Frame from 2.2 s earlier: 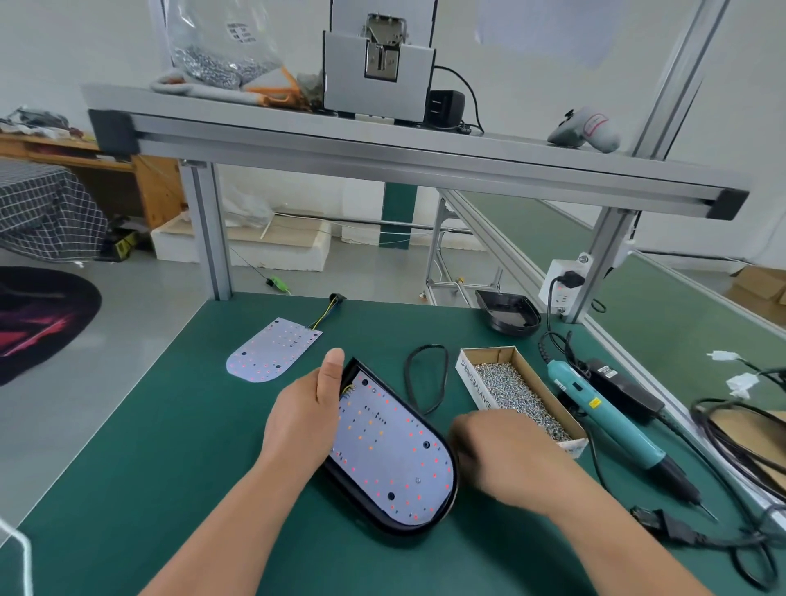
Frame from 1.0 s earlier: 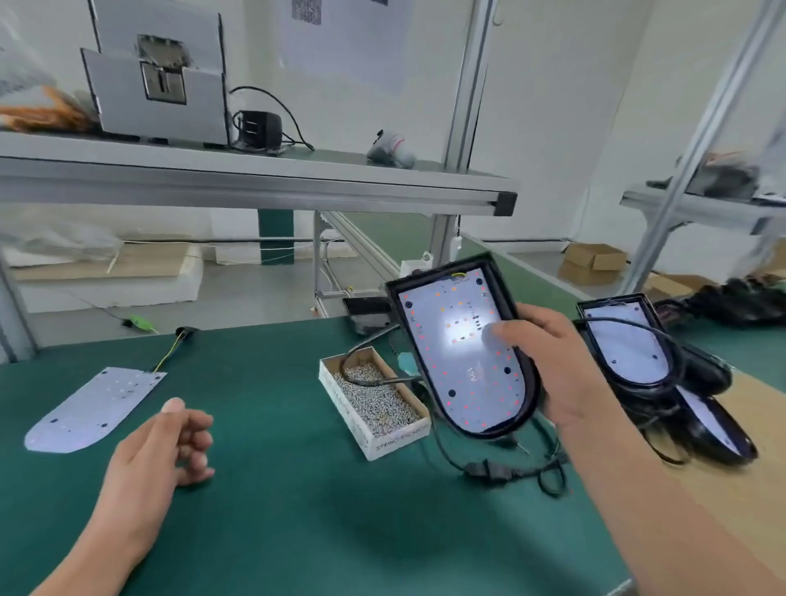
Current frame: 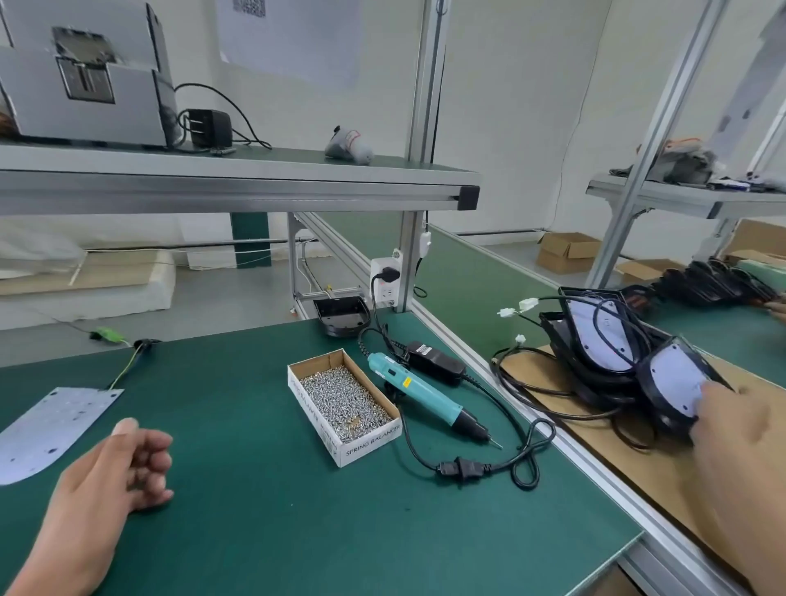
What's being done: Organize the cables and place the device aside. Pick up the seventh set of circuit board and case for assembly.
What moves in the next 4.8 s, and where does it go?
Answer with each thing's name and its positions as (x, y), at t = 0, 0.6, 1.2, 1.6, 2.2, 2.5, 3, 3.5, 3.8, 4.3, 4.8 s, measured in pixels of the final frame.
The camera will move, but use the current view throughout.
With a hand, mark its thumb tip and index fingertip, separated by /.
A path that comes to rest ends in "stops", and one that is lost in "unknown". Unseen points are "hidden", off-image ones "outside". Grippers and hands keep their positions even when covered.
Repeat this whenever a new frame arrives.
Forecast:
assembled black lamp with LED board and cable: (682, 381) (684, 397) hidden hidden hidden hidden hidden hidden hidden hidden hidden
white LED circuit board with cable: (52, 430) (52, 430) (52, 430) (52, 430) (98, 443) (113, 452) (127, 459) (134, 457) (141, 456) (91, 470) (48, 432)
black plastic lamp case: (343, 316) (343, 316) (343, 316) (334, 314) (248, 347) (230, 448) (245, 466) stops
left hand: (130, 420)/(164, 445) (139, 422)/(173, 445) (145, 431)/(172, 445) (111, 428)/(123, 425) (66, 466)/(66, 489) (110, 458)/(70, 461) (115, 479)/(93, 433) (106, 446)/(42, 425) (87, 438)/(115, 431) (27, 450)/(83, 426) outside/(44, 380)
right hand: (706, 390)/(704, 394) (620, 359)/(615, 349) (351, 322)/(348, 331) (344, 331)/(345, 333) (244, 367)/(245, 370) (179, 545)/(203, 520) (148, 372)/(176, 357) (153, 368)/(149, 336) (203, 337)/(166, 328) (159, 377)/(172, 385) (84, 416)/(114, 432)

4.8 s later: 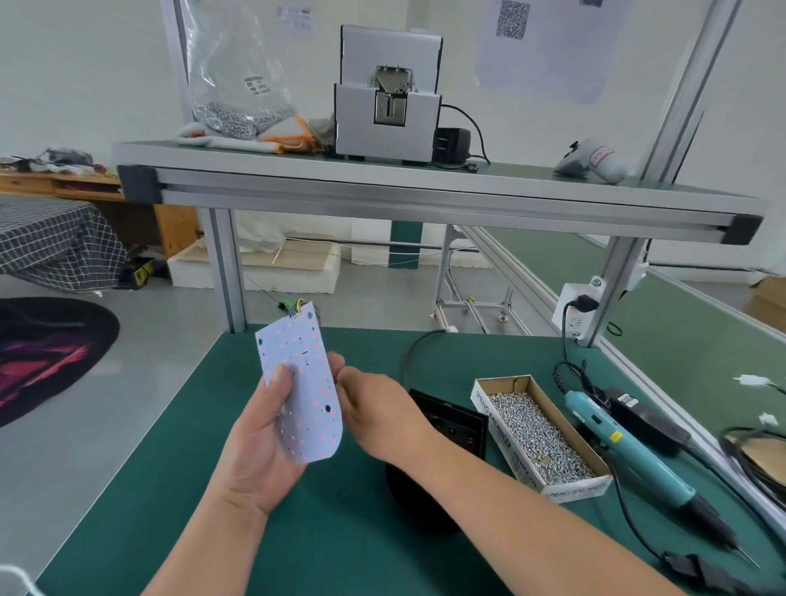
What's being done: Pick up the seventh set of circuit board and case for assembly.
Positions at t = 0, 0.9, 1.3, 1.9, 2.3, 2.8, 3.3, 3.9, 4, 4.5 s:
white LED circuit board with cable: (301, 386) (303, 393) (371, 419) (409, 437) (396, 428) (402, 432) (404, 435) (405, 424) (414, 434) (415, 434)
black plastic lamp case: (440, 452) (440, 452) (440, 452) (440, 452) (440, 452) (440, 452) (440, 452) (440, 452) (440, 452) (460, 483)
left hand: (287, 360)/(316, 346) (302, 378)/(321, 381) (358, 397)/(386, 397) (398, 407)/(420, 407) (387, 399)/(407, 398) (394, 403)/(416, 403) (401, 404)/(419, 404) (378, 389)/(415, 394) (386, 390)/(418, 394) (390, 394)/(415, 390)
right hand: (334, 382)/(348, 402) (485, 341)/(476, 341) (484, 388)/(483, 381) (487, 412)/(466, 402) (487, 401)/(464, 375) (451, 416)/(456, 409) (440, 415)/(434, 410) (440, 412)/(425, 411) (437, 417)/(440, 425) (463, 379)/(433, 397)

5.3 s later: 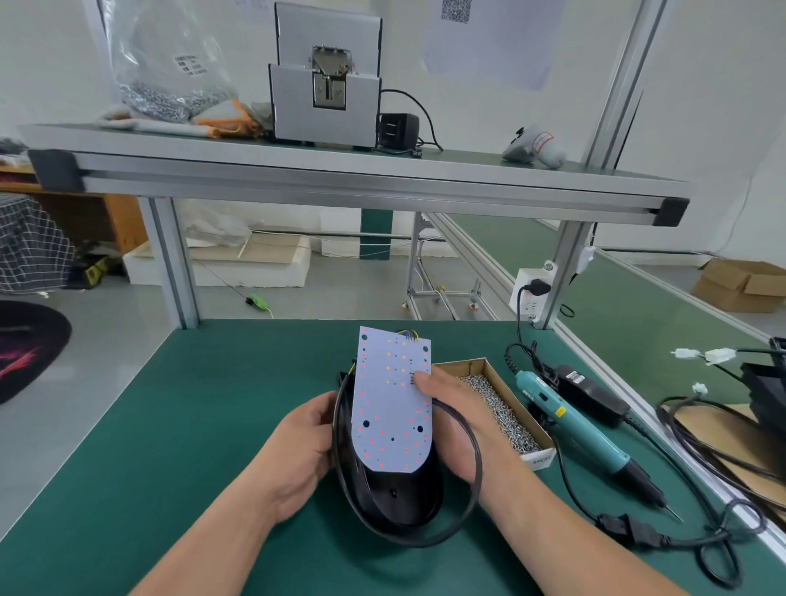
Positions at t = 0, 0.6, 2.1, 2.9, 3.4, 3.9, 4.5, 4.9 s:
white LED circuit board with cable: (392, 401) (390, 414) (430, 386) (418, 402) (417, 413) (423, 400) (446, 382) (426, 396)
black plastic lamp case: (393, 461) (364, 477) (365, 403) (343, 419) (370, 456) (363, 447) (392, 436) (366, 456)
left hand: (358, 442)/(371, 409) (335, 420)/(329, 431) (355, 403)/(366, 394) (343, 422)/(329, 439) (309, 393)/(335, 392) (324, 414)/(308, 438) (323, 375)/(286, 406) (366, 440)/(379, 388)
right hand: (413, 376)/(387, 369) (406, 392)/(388, 381) (452, 365)/(438, 363) (433, 375)/(416, 373) (427, 383)/(409, 389) (435, 374)/(417, 375) (457, 363)/(441, 361) (435, 373)/(408, 372)

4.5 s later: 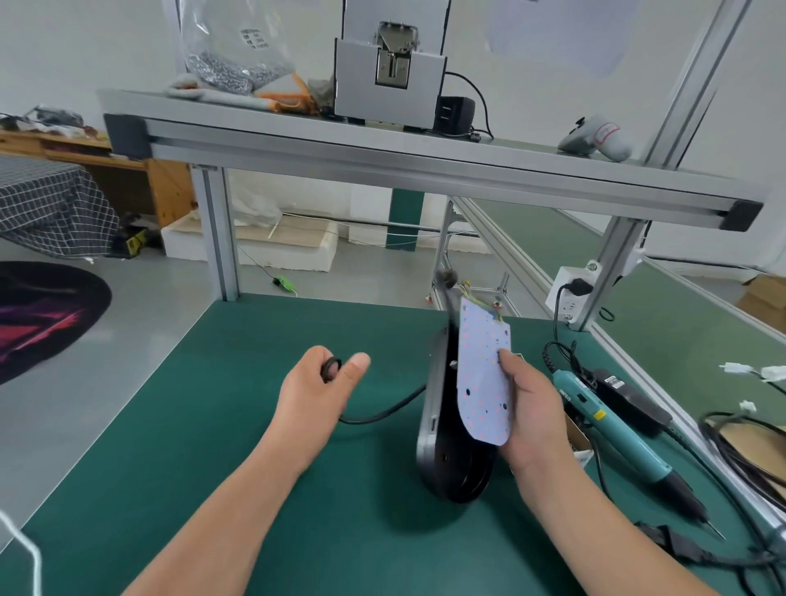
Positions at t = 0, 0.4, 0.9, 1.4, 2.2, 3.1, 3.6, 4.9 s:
white LED circuit board with cable: (484, 372) (464, 385) (476, 377) (452, 390) (467, 380) (449, 412) (437, 435) (432, 448)
black plastic lamp case: (452, 415) (432, 431) (447, 424) (425, 440) (427, 423) (362, 411) (371, 411) (381, 403)
left hand: (365, 354)/(326, 381) (403, 421)/(419, 372) (393, 390)/(399, 383) (393, 405)/(414, 390) (340, 376)/(345, 345) (347, 345)/(363, 350) (356, 345)/(370, 356) (373, 353)/(378, 330)
right hand: (496, 355)/(480, 351) (476, 362)/(446, 359) (487, 357)/(466, 355) (465, 365)/(442, 362) (483, 360)/(469, 356) (458, 381)/(444, 362) (426, 356)/(430, 326) (384, 348)/(375, 345)

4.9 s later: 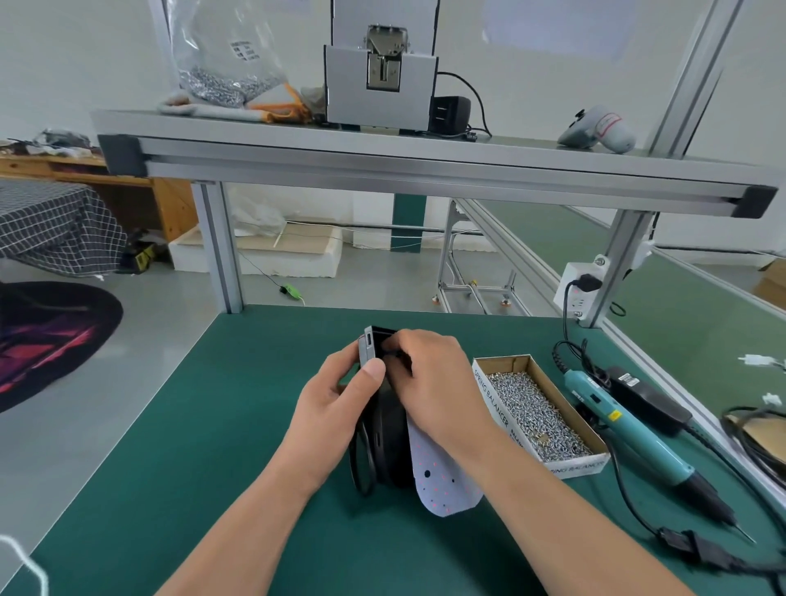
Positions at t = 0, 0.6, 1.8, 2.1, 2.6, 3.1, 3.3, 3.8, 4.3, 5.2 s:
white LED circuit board with cable: (441, 457) (448, 450) (449, 463) (437, 424) (446, 434) (464, 423) (469, 403) (455, 410) (457, 387) (452, 394)
black plastic lamp case: (387, 413) (390, 412) (388, 409) (393, 402) (412, 410) (436, 395) (450, 370) (437, 382) (437, 383) (436, 392)
left hand: (376, 363)/(381, 338) (376, 361)/(376, 333) (377, 360)/(380, 336) (341, 359)/(365, 354) (367, 378)/(377, 360) (344, 369)/(338, 345) (337, 368)/(332, 353) (413, 396)/(418, 368) (428, 406)/(416, 369) (421, 417)/(401, 378)
right hand: (388, 356)/(378, 354) (394, 355)/(373, 348) (384, 360)/(377, 344) (429, 351)/(437, 326) (438, 395)/(428, 389) (462, 391)/(446, 373) (471, 373)/(462, 365) (457, 376)/(453, 375) (478, 354)/(478, 347) (476, 346)/(478, 364)

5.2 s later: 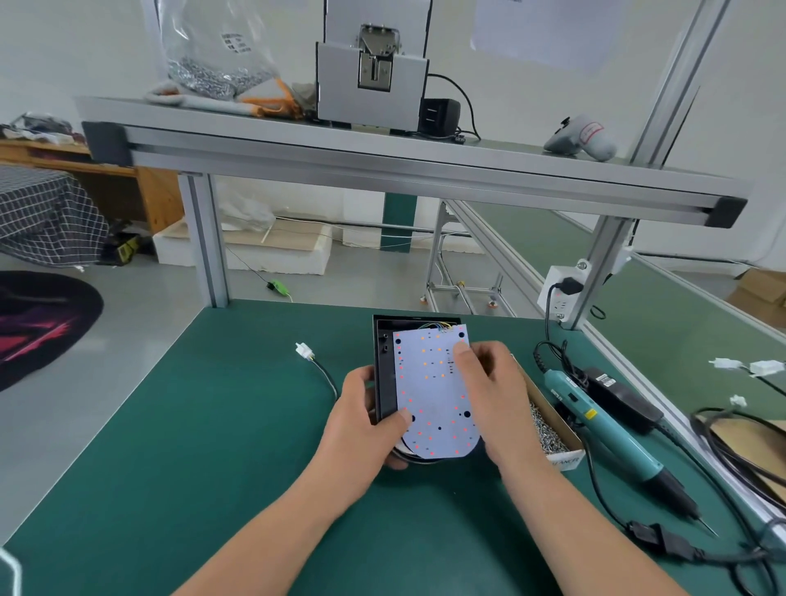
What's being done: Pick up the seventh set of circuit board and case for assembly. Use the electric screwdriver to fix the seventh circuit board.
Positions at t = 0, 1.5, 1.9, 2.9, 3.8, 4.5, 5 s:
white LED circuit board with cable: (435, 391) (409, 417) (411, 419) (402, 415) (415, 453) (427, 444) (427, 444)
black plastic lamp case: (419, 388) (409, 416) (411, 418) (402, 415) (413, 456) (429, 442) (429, 442)
teal electric screwdriver: (617, 436) (617, 436) (617, 436) (617, 436) (617, 436) (615, 425) (672, 407)
left hand: (404, 413)/(385, 375) (397, 391)/(398, 385) (397, 393)/(395, 386) (386, 398)/(384, 390) (390, 426)/(378, 374) (401, 403)/(394, 357) (520, 431)/(519, 441)
right hand: (460, 344)/(461, 362) (429, 376)/(417, 354) (427, 370)/(423, 386) (423, 380)/(425, 361) (463, 368)/(466, 359) (603, 445)/(605, 430) (646, 393)/(620, 384)

